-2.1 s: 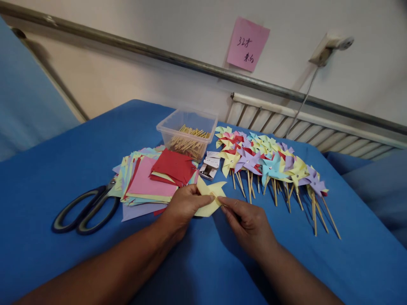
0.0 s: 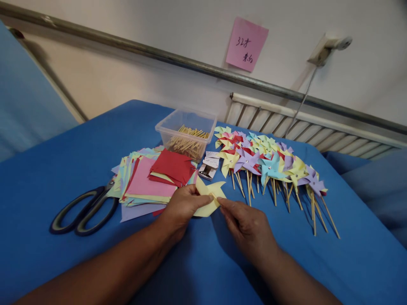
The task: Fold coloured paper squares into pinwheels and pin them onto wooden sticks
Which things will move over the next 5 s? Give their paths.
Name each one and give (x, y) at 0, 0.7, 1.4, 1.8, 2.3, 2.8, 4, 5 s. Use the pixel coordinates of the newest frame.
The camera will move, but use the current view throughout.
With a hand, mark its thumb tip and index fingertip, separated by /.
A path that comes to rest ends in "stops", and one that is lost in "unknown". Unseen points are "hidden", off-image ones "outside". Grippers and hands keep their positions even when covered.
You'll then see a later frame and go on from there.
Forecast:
yellow paper pinwheel: (209, 197) (209, 197) (209, 196) (209, 196) (209, 197) (209, 197) (210, 196) (218, 196)
wooden stick: (218, 202) (218, 202) (218, 201) (218, 201) (218, 202) (217, 202) (229, 198) (247, 204)
right hand: (225, 213)/(217, 199) (225, 213)/(217, 199) (225, 213)/(218, 200) (225, 213)/(217, 200) (225, 213)/(217, 200) (225, 214)/(218, 200) (231, 200)/(226, 196) (256, 179)/(248, 191)

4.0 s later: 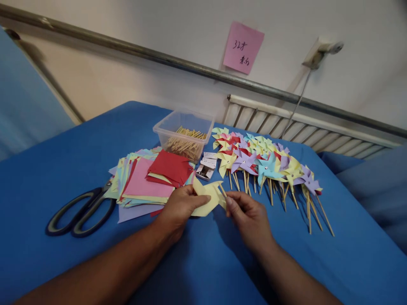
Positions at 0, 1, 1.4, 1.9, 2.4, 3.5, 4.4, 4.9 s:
yellow paper pinwheel: (207, 197) (215, 196) (214, 195) (213, 191) (213, 193) stops
wooden stick: (226, 198) (244, 203) (230, 212) (227, 221) stops
left hand: (215, 197)/(211, 192) (221, 197)/(214, 190) (223, 195)/(214, 192) stops
right hand: (228, 200)/(223, 196) (252, 180)/(244, 191) (231, 194)/(226, 204) (223, 200)/(218, 210) (220, 201)/(219, 211) (222, 201)/(219, 212) (219, 203)/(222, 216) (219, 204)/(222, 214)

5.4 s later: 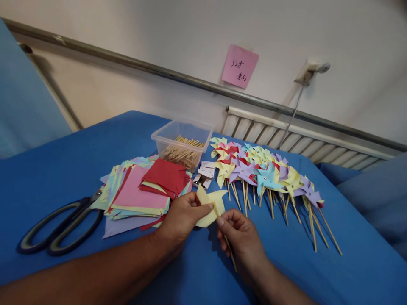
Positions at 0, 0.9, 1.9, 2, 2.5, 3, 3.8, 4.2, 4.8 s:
right hand: (217, 216)/(222, 226) (217, 218)/(220, 225) (216, 208)/(218, 226) stops

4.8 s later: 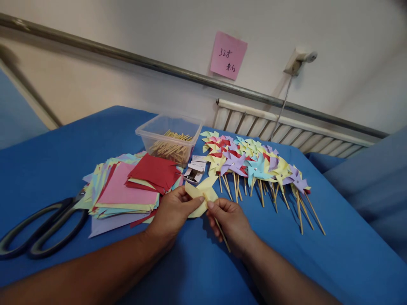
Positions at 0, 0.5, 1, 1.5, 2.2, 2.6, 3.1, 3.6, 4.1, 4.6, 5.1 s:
yellow paper pinwheel: (202, 196) (201, 196) (201, 195) (202, 196) (202, 197) (203, 197) (202, 198) (199, 194) (204, 188) (208, 187) (196, 196)
wooden stick: (218, 225) (217, 225) (216, 228) (218, 228) (217, 228) (218, 227) (218, 228) (214, 221) (215, 221) (214, 224) (209, 231)
left hand: (209, 197)/(202, 193) (207, 197)/(201, 192) (208, 196)/(202, 191) (208, 197)/(202, 192) (208, 199)/(200, 194) (208, 199)/(202, 196) (207, 200)/(201, 194) (203, 195)/(198, 190) (193, 194)/(199, 192) (193, 190)/(193, 183) (199, 194)/(200, 192)
right hand: (207, 201)/(211, 216) (206, 200)/(211, 216) (206, 203)/(209, 217) (205, 204)/(211, 219) (206, 202)/(209, 220) (207, 200)/(211, 218) (206, 200)/(211, 217) (205, 205)/(211, 215) (211, 199)/(210, 217) (212, 200)/(206, 214) (200, 207)/(195, 226)

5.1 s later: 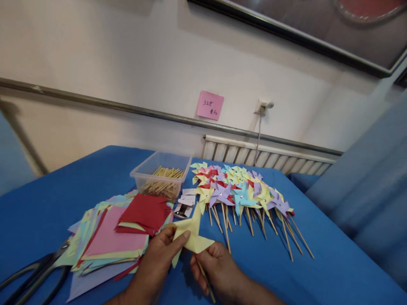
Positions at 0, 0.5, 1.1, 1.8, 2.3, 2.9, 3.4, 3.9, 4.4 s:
yellow paper pinwheel: (189, 234) (188, 229) (188, 226) (188, 226) (188, 228) (189, 229) (189, 229) (187, 226) (223, 200)
wooden stick: (203, 272) (202, 268) (199, 264) (199, 267) (201, 271) (200, 272) (200, 272) (196, 269) (228, 234)
left hand: (192, 232)/(193, 229) (196, 231)/(192, 228) (198, 228)/(194, 225) (195, 229)/(191, 230) (190, 229)/(187, 239) (191, 230)/(188, 235) (193, 231)/(188, 238) (189, 227)/(187, 234) (189, 225)/(190, 228)
right hand: (193, 245)/(189, 268) (190, 242)/(187, 263) (193, 251)/(188, 259) (192, 254)/(189, 260) (191, 253)/(190, 257) (191, 255)/(190, 259) (191, 255)/(190, 259) (184, 264)/(196, 265) (224, 228)/(230, 236)

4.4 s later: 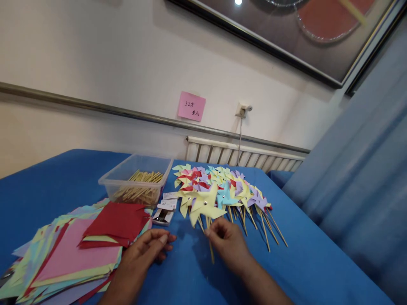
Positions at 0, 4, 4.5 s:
yellow paper pinwheel: (205, 203) (242, 204) (242, 204)
wooden stick: (210, 237) (246, 231) (246, 231)
right hand: (206, 231)/(212, 239) (172, 252)/(168, 276) (143, 287)/(151, 302)

